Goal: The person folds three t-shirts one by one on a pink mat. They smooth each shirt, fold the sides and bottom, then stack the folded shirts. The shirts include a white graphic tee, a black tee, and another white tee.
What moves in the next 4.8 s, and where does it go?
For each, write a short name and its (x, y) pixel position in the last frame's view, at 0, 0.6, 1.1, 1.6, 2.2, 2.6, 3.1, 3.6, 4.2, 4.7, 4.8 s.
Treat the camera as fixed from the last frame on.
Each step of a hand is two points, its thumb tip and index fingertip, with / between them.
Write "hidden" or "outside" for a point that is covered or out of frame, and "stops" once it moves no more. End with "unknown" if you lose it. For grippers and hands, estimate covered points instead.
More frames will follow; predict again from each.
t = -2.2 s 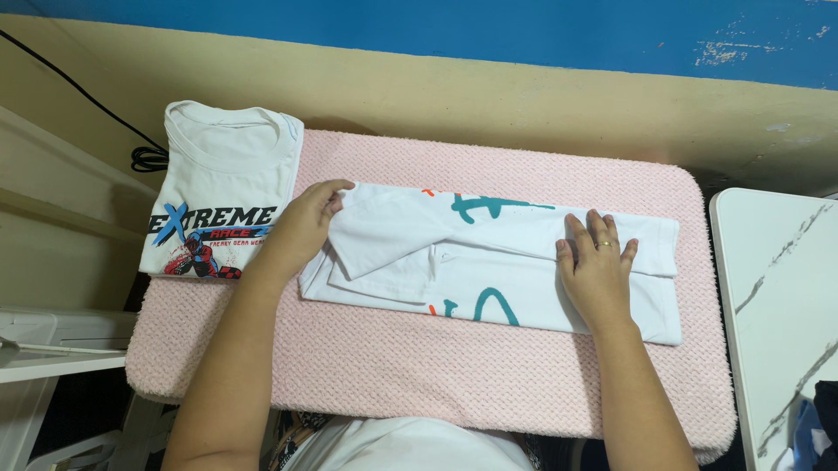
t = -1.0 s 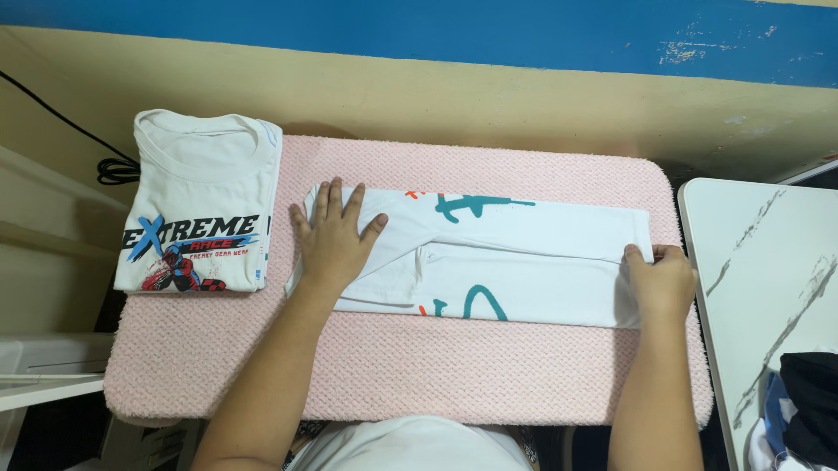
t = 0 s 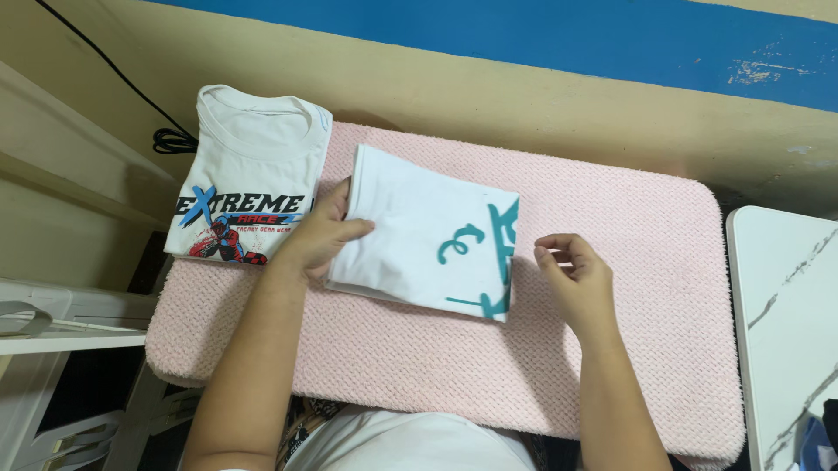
white t-shirt with orange and teal "Break the Rules" print: (426, 242) (422, 246) (422, 246) (429, 252) (478, 248) (464, 268) (465, 258) (464, 268) (465, 276) (461, 268) (461, 264)
left hand: (377, 230)/(379, 182) (431, 227)/(432, 193) (411, 225)/(385, 185) (403, 250)/(421, 243) (425, 204)/(470, 206) (420, 197)/(406, 164) (419, 172)/(409, 167) (426, 293)/(414, 241) (410, 361)/(411, 318) (417, 302)/(417, 265) (415, 290)/(418, 254)
right hand: (539, 252)/(541, 248) (431, 254)/(445, 209) (437, 282)/(482, 209) (508, 236)/(534, 203) (448, 366)/(427, 355) (495, 275)/(495, 261) (517, 204)/(527, 202) (526, 304)/(528, 274) (521, 361)/(520, 330) (518, 306)/(520, 279) (521, 296)/(523, 268)

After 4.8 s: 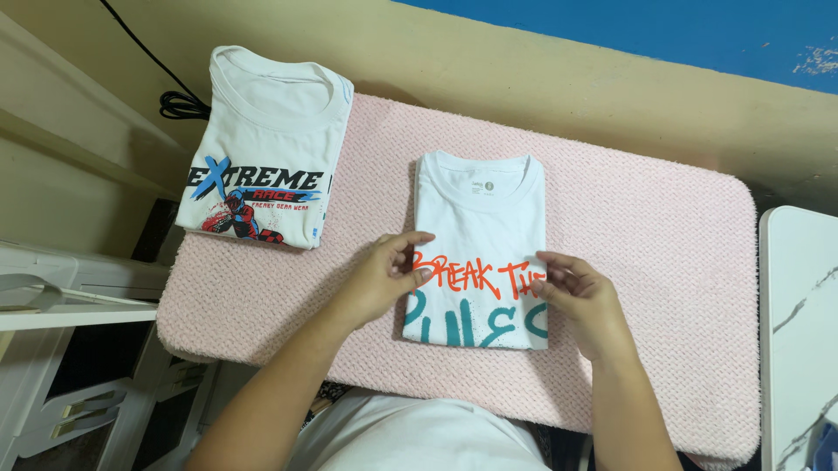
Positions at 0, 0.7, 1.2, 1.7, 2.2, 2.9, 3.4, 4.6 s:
white t-shirt with orange and teal "Break the Rules" print: (478, 253) (397, 192) (285, 127) (279, 148) stops
black t-shirt: hidden hidden hidden hidden hidden hidden outside (714, 300)
left hand: (430, 276)/(433, 240) (315, 201)/(324, 129) (218, 139)/(208, 89) (284, 135)/(253, 103) (357, 179)/(296, 131) (407, 220)/(382, 178) (563, 315)/(575, 286) (544, 260)/(538, 224)
right hand: (536, 287)/(538, 259) (488, 228)/(491, 150) (338, 163)/(350, 101) (336, 153)/(326, 102) (269, 126)/(261, 92) (410, 108)/(406, 88) (668, 294)/(676, 285) (623, 273)/(632, 253)

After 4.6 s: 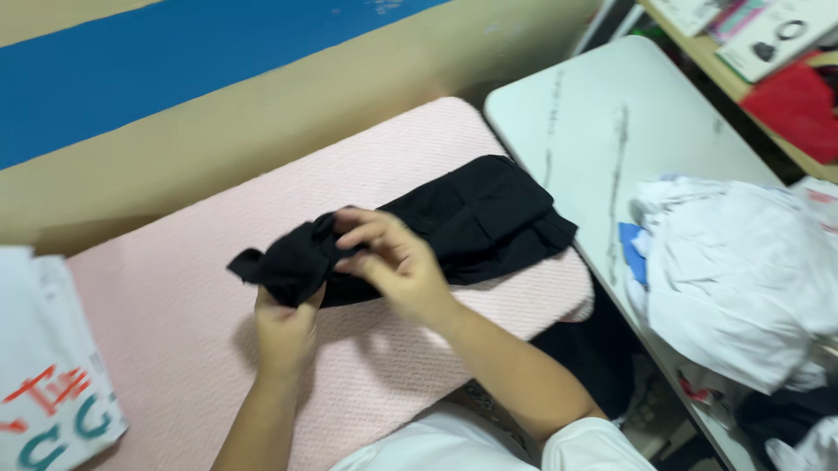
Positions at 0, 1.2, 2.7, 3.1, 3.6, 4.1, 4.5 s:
black t-shirt: (419, 235) (365, 279) (329, 294) (295, 287) (291, 306) (309, 298) (305, 293)
left hand: (329, 282)/(307, 255) (278, 279)/(305, 264) (280, 269)/(292, 263) (194, 277)/(237, 265) (199, 275)/(235, 259) (263, 288)/(290, 279) (297, 311)/(300, 255)
right hand: (354, 264)/(341, 247) (312, 253)/(310, 241) (306, 230)/(302, 234) (328, 242)/(315, 212) (323, 286)/(299, 267) (334, 240)/(314, 247) (347, 213)/(294, 228)

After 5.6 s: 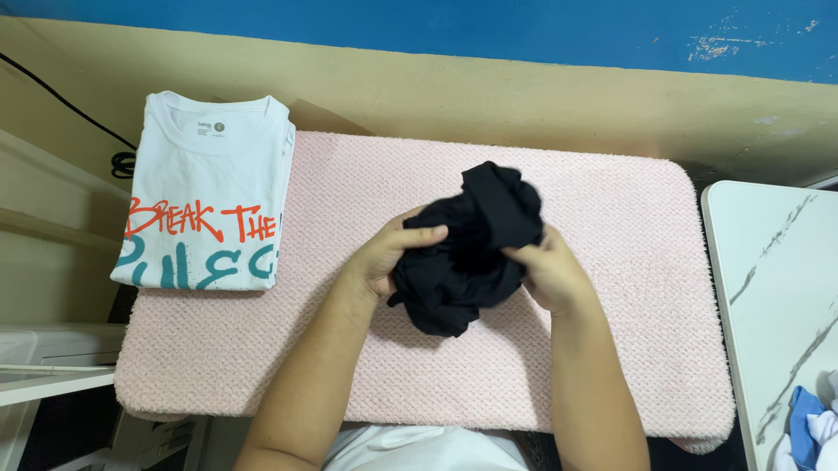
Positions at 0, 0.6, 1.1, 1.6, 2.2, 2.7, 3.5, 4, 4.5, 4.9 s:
black t-shirt: (467, 251) (458, 258) (475, 277) (520, 233) (478, 244) (480, 253) (472, 262) (480, 271) (501, 124) (478, 294)
left hand: (440, 239)/(458, 219) (418, 214)/(466, 223) (452, 265)/(495, 280) (353, 204)/(372, 175) (346, 243)/(351, 211) (311, 198)/(316, 175) (313, 292)/(314, 275) (303, 290)/(303, 275) unknown
right hand: (501, 243)/(495, 223) (501, 222)/(514, 200) (482, 251)/(461, 246) (719, 218)/(686, 206) (625, 295)/(629, 303) (694, 245)/(680, 239) (694, 346)/(691, 332) (733, 333)/(729, 321) (756, 267)/(767, 250) (664, 412)/(660, 388)

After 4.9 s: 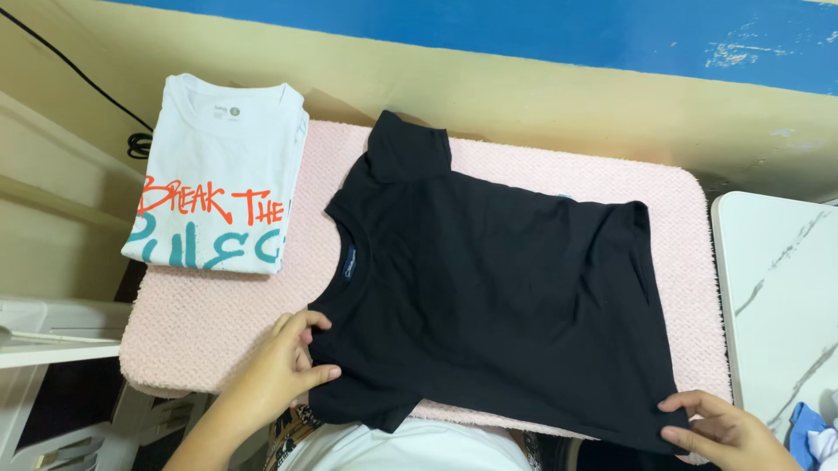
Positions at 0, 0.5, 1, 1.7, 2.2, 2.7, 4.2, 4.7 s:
black t-shirt: (491, 294) (496, 299) (494, 290) (535, 404) (505, 257) (504, 263) (508, 279) (508, 283)
left hand: (338, 369)/(328, 320) (342, 347)/(315, 321) (321, 348)/(322, 315) (197, 267)/(208, 232) (385, 110)/(384, 118) (389, 108)/(390, 123) (335, 354)/(307, 310) (344, 339)/(323, 296)
right hand: (671, 428)/(669, 403) (656, 437)/(657, 404) (715, 453)/(709, 425) unknown

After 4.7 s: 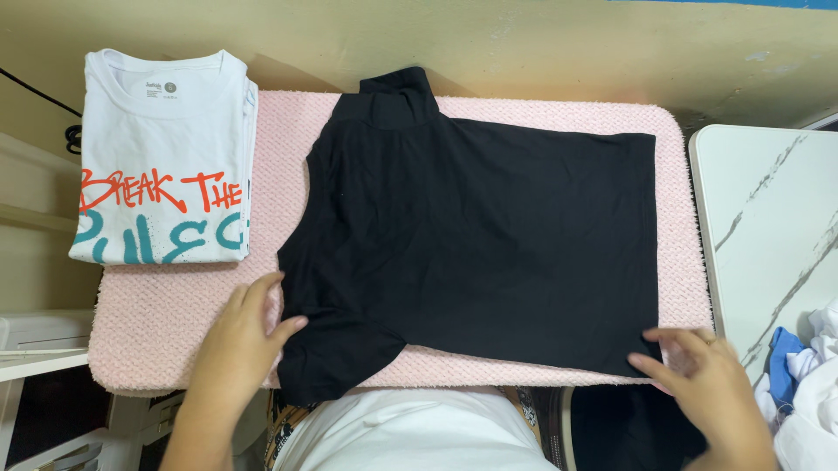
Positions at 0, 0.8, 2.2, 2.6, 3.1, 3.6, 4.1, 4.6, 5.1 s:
black t-shirt: (474, 242) (474, 242) (474, 242) (474, 242) (474, 242) (469, 242) (476, 180) (476, 189) (475, 202)
left hand: (307, 316)/(281, 274) (351, 255)/(328, 221) (356, 111)/(345, 96) (438, 175)/(429, 136) (318, 187)/(341, 159) (269, 334)/(299, 305) (300, 146)/(306, 135) (299, 242)/(300, 219) (284, 268)/(294, 238)
right hand: (636, 353)/(651, 330) (603, 281)/(650, 250) (605, 132)/(617, 124) (479, 184)/(496, 140) (646, 208)/(653, 178) (649, 384)/(645, 353) (669, 227)/(681, 201) (642, 288)/(657, 241) (645, 311)/(646, 285)

